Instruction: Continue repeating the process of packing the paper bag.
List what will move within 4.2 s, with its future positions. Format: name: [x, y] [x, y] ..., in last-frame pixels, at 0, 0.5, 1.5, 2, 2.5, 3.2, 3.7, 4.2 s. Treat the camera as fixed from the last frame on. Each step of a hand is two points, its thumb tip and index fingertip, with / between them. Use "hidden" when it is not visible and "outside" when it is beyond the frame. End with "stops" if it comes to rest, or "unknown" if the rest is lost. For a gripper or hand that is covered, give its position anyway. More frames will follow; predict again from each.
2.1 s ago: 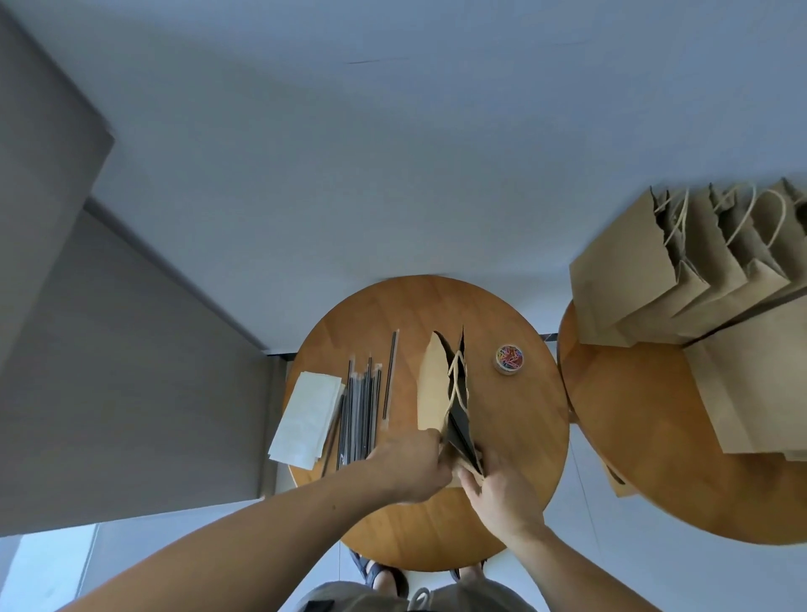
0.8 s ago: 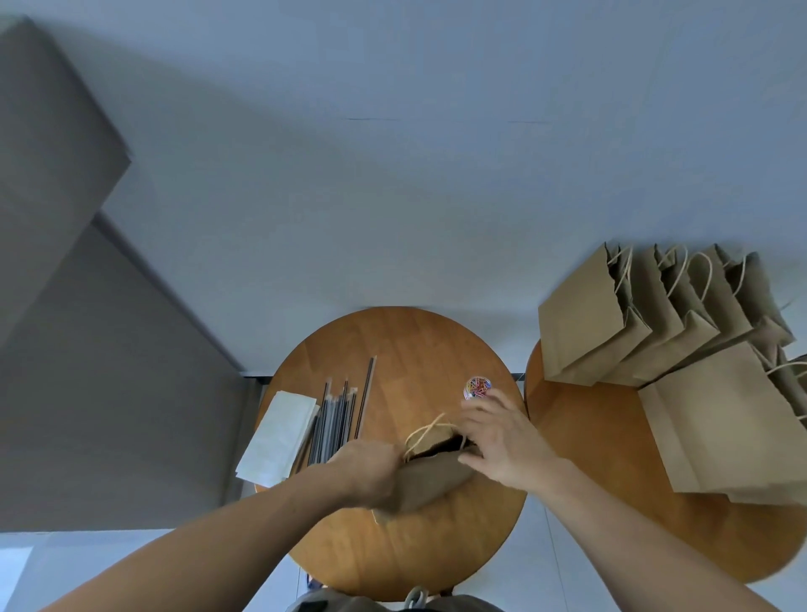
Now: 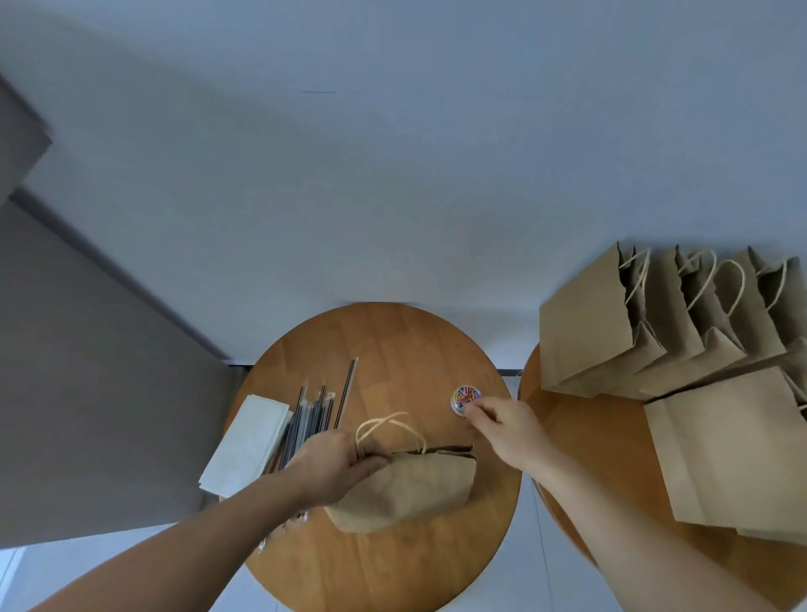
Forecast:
brown paper bag: [406, 487] [410, 471] [412, 481] [413, 479] [392, 500] stops
left hand: [386, 456]/[384, 459] [391, 436]/[397, 437] [391, 446]/[398, 448] [391, 443]/[394, 448] [392, 448]/[393, 449] [390, 456]/[394, 458] [390, 455]/[396, 457] [389, 451]/[385, 457]
right hand: [463, 406]/[467, 426] [470, 402]/[472, 404] [469, 394]/[470, 396] [452, 375]/[453, 373] [401, 462]/[398, 459] [401, 445]/[398, 441] [400, 445]/[399, 438] [401, 442]/[404, 436]

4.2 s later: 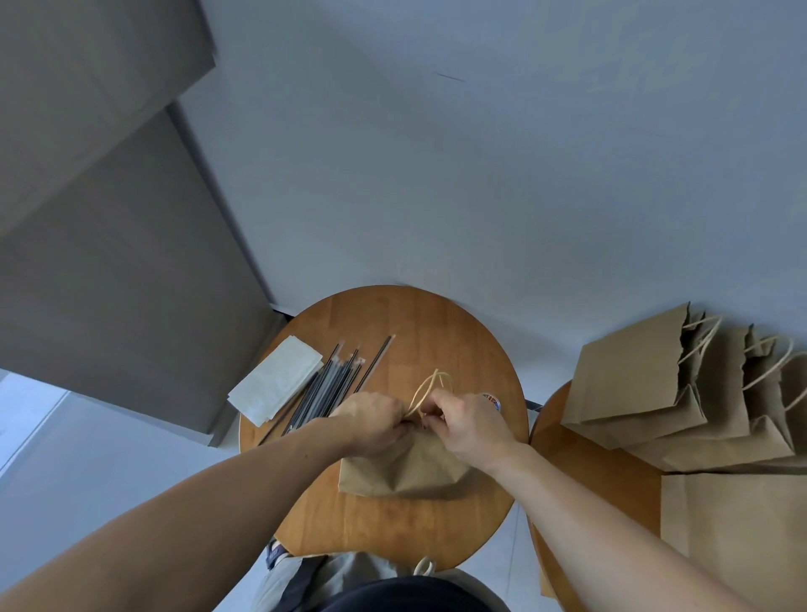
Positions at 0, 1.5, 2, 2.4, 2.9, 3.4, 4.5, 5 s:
brown paper bag: [403, 462] [405, 463] [379, 415] [82, 388] hidden hidden outside outside
red paper clip: hidden [418, 435] [390, 361] [178, 196] hidden hidden outside outside
left hand: [408, 420]/[401, 426] [355, 434]/[356, 431] [305, 378]/[316, 371] outside/[2, 262] unknown
right hand: [422, 414]/[425, 411] [454, 454]/[462, 449] [447, 377]/[454, 369] [317, 230]/[337, 226] unknown

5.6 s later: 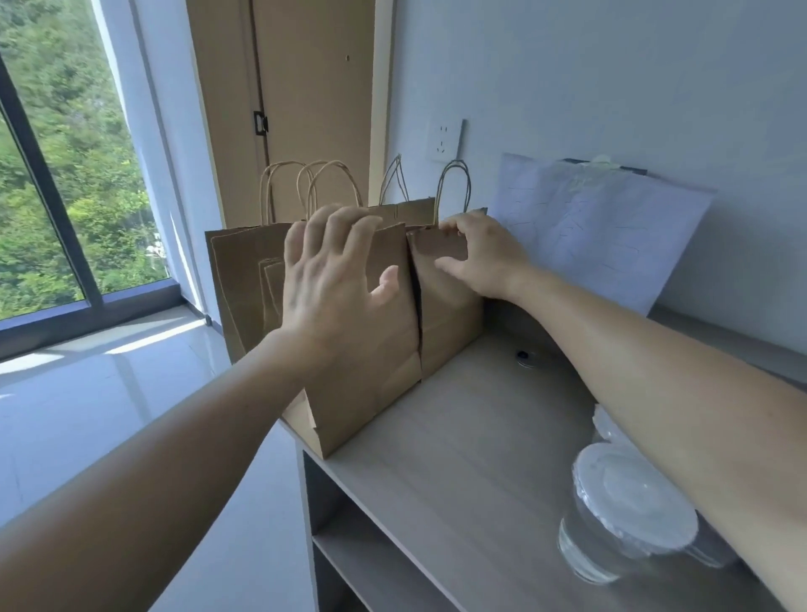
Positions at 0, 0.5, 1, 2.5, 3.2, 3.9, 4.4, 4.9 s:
left hand: [388, 270]/[373, 226] [689, 375]/[653, 310] outside outside outside outside outside outside
right hand: [438, 262]/[441, 229] [772, 397]/[773, 336] outside outside unknown

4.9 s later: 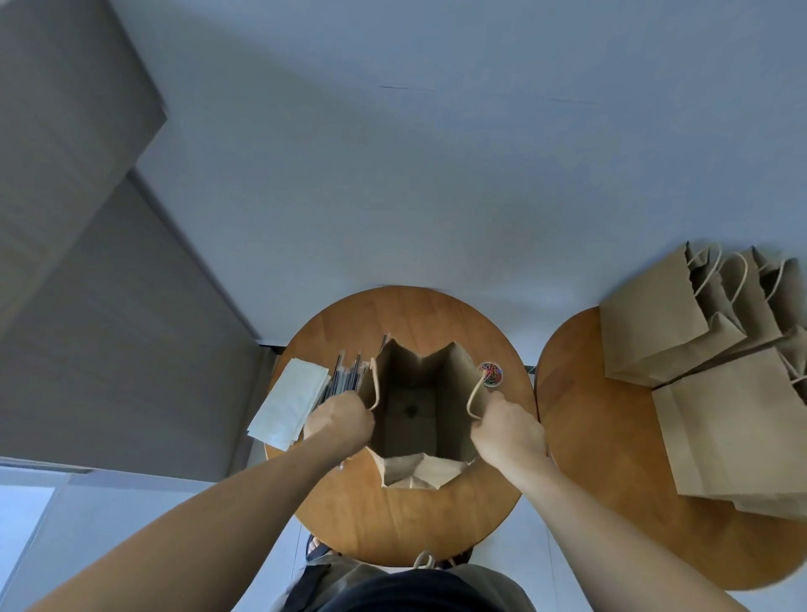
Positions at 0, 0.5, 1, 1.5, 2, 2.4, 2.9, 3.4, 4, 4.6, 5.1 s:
brown paper bag: [422, 414] [423, 429] [399, 431] [399, 431] [399, 431] [399, 431] [399, 431] [399, 431] [399, 431] [415, 436] [426, 428]
clear lidded plastic cup: outside outside outside outside outside outside outside outside [350, 205] [432, 323] [440, 375]
left hand: [359, 407]/[357, 420] [402, 430]/[385, 400] [360, 390]/[354, 350] [214, 211]/[195, 147] outside outside outside outside [257, 191]/[246, 126] [418, 440]/[392, 406] [382, 405]/[385, 433]
right hand: [477, 415]/[486, 414] [448, 440]/[467, 424] [451, 386]/[457, 350] [289, 226]/[313, 187] outside outside outside outside [322, 217]/[343, 119] [418, 336]/[442, 271] [429, 406]/[433, 327]

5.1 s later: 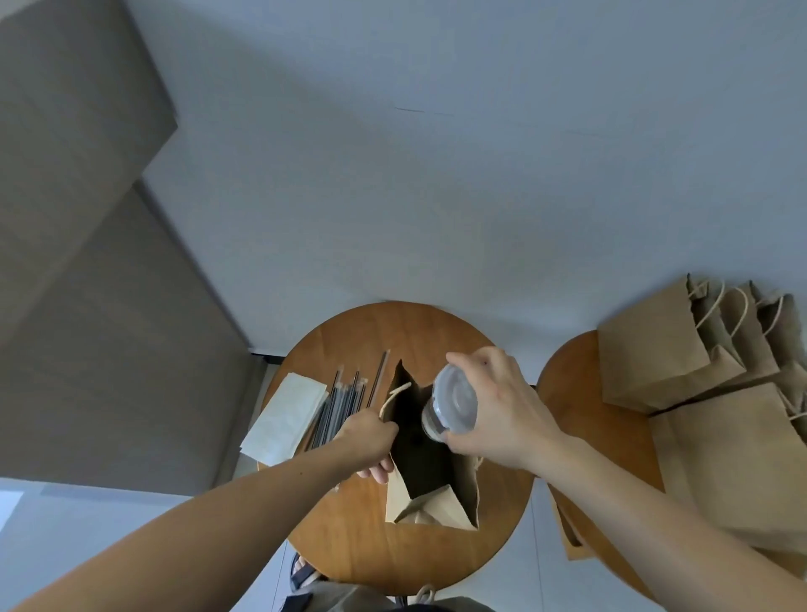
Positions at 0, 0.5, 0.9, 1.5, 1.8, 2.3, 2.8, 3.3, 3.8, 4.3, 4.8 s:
brown paper bag: [430, 454] [448, 455] [441, 445] [454, 443] [437, 459] [426, 450] stops
clear lidded plastic cup: [450, 404] [424, 451] [410, 456] [407, 459] [424, 458] stops
left hand: [385, 429]/[387, 458] [398, 440]/[399, 445] [378, 436]/[380, 438] [396, 429]/[392, 434] [418, 458]/[409, 424] [289, 389]/[294, 372] [255, 410]/[256, 402] [255, 417]/[256, 407] [253, 417]/[256, 408] [284, 390]/[284, 400] [282, 400]/[286, 400]
right hand: [439, 436]/[444, 354] [426, 481]/[420, 416] [405, 470]/[411, 423] [406, 468]/[411, 424] [436, 432]/[449, 428] [332, 370]/[337, 389] [299, 422]/[304, 427] [292, 423]/[299, 444] [299, 420]/[300, 431] [302, 411]/[304, 404] [363, 411]/[367, 424]

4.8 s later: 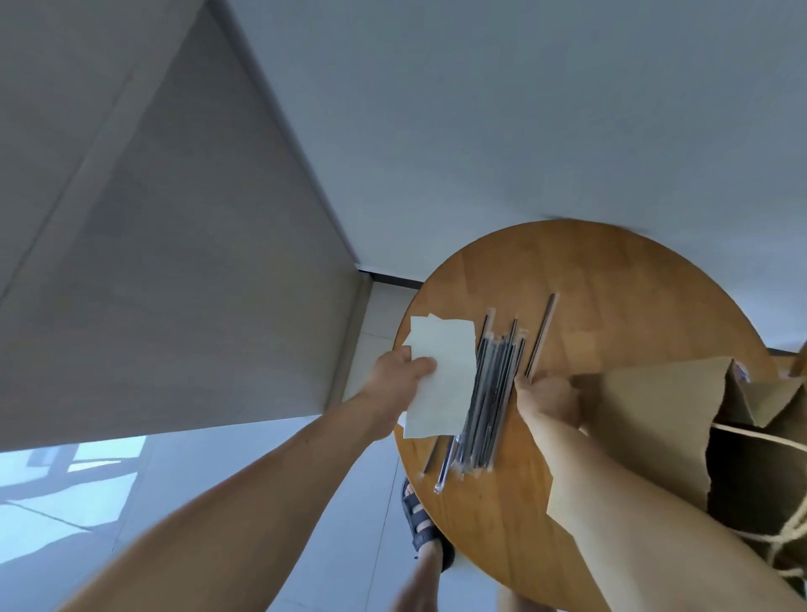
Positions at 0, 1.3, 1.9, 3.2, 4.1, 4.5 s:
brown paper bag: [681, 448] [681, 448] [681, 448] [697, 486] [703, 481] [700, 497]
white paper napkin: [440, 376] [651, 430] outside [752, 536] [654, 472] [715, 535]
wrapped black straw: [540, 341] [653, 436] outside [752, 546] [651, 450] [722, 528]
left hand: [431, 359]/[433, 356] [649, 390]/[638, 368] outside [641, 465]/[637, 508] [656, 467]/[647, 504] [690, 489]/[666, 476]
right hand: [520, 371]/[527, 389] [657, 456]/[721, 382] outside [752, 538]/[736, 516] [646, 467]/[667, 448] [730, 455]/[748, 428]

